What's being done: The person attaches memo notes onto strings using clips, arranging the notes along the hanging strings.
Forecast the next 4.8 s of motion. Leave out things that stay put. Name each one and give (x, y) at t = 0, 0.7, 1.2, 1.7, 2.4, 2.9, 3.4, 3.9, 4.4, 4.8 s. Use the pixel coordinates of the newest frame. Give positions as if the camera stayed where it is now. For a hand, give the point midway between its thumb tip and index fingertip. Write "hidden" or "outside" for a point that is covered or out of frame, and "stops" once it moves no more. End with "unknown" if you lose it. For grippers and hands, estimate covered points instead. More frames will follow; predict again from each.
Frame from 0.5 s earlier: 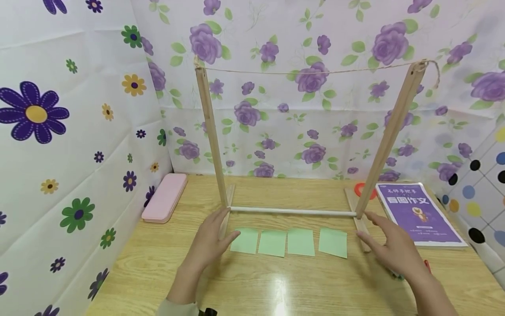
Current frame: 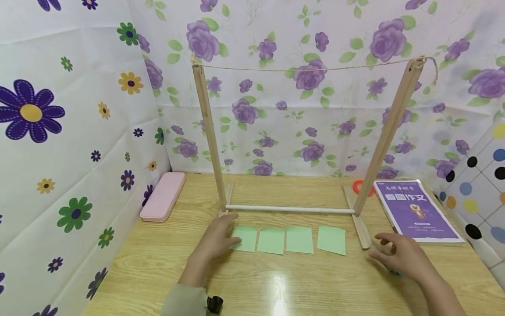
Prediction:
green memo note: (245, 239) (243, 238) (233, 218) (242, 209) (232, 183) (228, 168) (220, 146) (216, 126) (215, 111) (214, 105)
gray clip: hidden hidden (379, 232) (371, 208) (344, 178) (315, 147) (292, 121) (264, 81) (236, 50) (222, 51)
left hand: (237, 225) (236, 237) (227, 221) (230, 210) (220, 188) (214, 174) (208, 156) (204, 138) (202, 123) (201, 116)
right hand: (364, 243) (369, 257) (368, 232) (361, 207) (337, 180) (313, 146) (292, 116) (264, 74) (234, 39) (218, 39)

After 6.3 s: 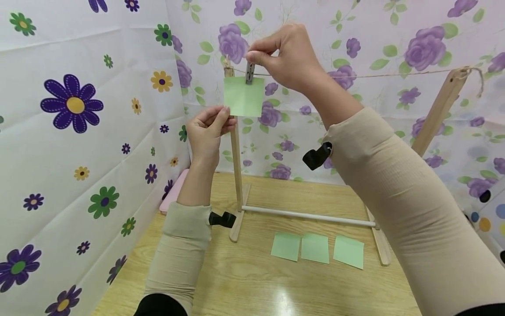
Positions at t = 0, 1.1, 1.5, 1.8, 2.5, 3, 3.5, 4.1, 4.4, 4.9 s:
left hand: (226, 109) (226, 113) (226, 115) (228, 121) (230, 152) (239, 181) (249, 201) (257, 215) (262, 222) (272, 232)
right hand: (244, 58) (246, 50) (266, 73) (288, 102) (326, 153) (352, 177) (371, 203) (388, 228) (391, 241) (398, 268)

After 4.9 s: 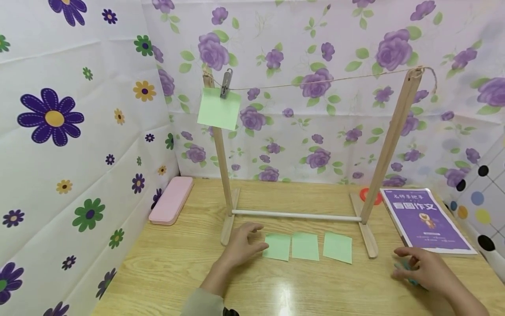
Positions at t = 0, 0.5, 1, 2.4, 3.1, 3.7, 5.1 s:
green memo note: (277, 247) (277, 246) (274, 244) (267, 205) (271, 178) (271, 162) (275, 136)
light blue clip: (407, 270) (404, 268) (402, 261) (388, 205) (368, 170) (352, 146) (314, 106)
left hand: (263, 233) (265, 240) (258, 248) (255, 210) (258, 187) (258, 171) (259, 147)
right hand: (385, 260) (388, 264) (388, 258) (384, 202) (366, 168) (352, 144) (313, 104)

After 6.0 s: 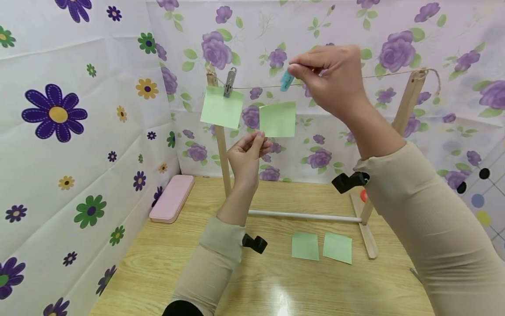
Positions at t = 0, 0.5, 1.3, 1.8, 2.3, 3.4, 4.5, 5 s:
light blue clip: (287, 80) (281, 83) (277, 86) (277, 86) stops
left hand: (260, 133) (259, 127) (258, 125) (257, 125) (259, 127) (265, 125) (261, 130) (259, 166)
right hand: (286, 69) (273, 72) (271, 80) (272, 81) (273, 84) (310, 72) (350, 145) (351, 174)

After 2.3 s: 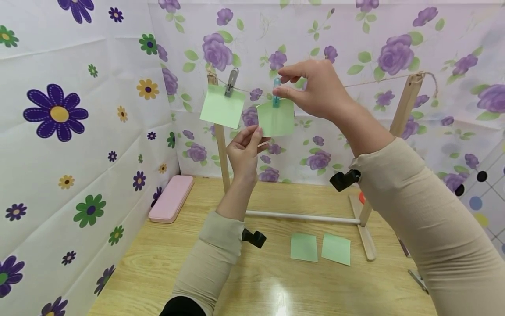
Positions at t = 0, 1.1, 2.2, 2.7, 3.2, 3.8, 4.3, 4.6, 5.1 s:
left hand: (258, 128) (264, 126) (260, 131) (258, 167) (265, 199) (278, 226) (288, 236) (292, 242) (290, 242)
right hand: (273, 86) (308, 75) (347, 147) (349, 175) (359, 203) (375, 227) (394, 248) (397, 264) (411, 277)

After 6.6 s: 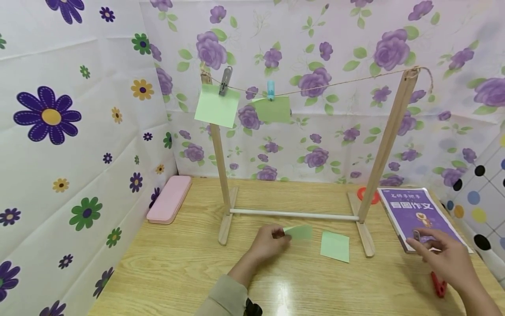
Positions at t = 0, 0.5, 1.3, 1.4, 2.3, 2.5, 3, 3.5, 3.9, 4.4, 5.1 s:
green memo note: (298, 233) (291, 211) (291, 187) (291, 183) (309, 163) (312, 155) (315, 138) (315, 122) (318, 119) (318, 114) (320, 112)
gray clip: (417, 237) (411, 224) (395, 192) (393, 187) (376, 134) (370, 120) (350, 92) (332, 76) (327, 79) (324, 83) (321, 87)
left hand: (287, 236) (281, 217) (279, 194) (279, 191) (292, 172) (294, 166) (296, 152) (295, 139) (299, 136) (298, 131) (299, 130)
right hand: (402, 232) (401, 219) (390, 193) (389, 188) (373, 132) (368, 117) (353, 83) (330, 62) (324, 64) (321, 69) (316, 76)

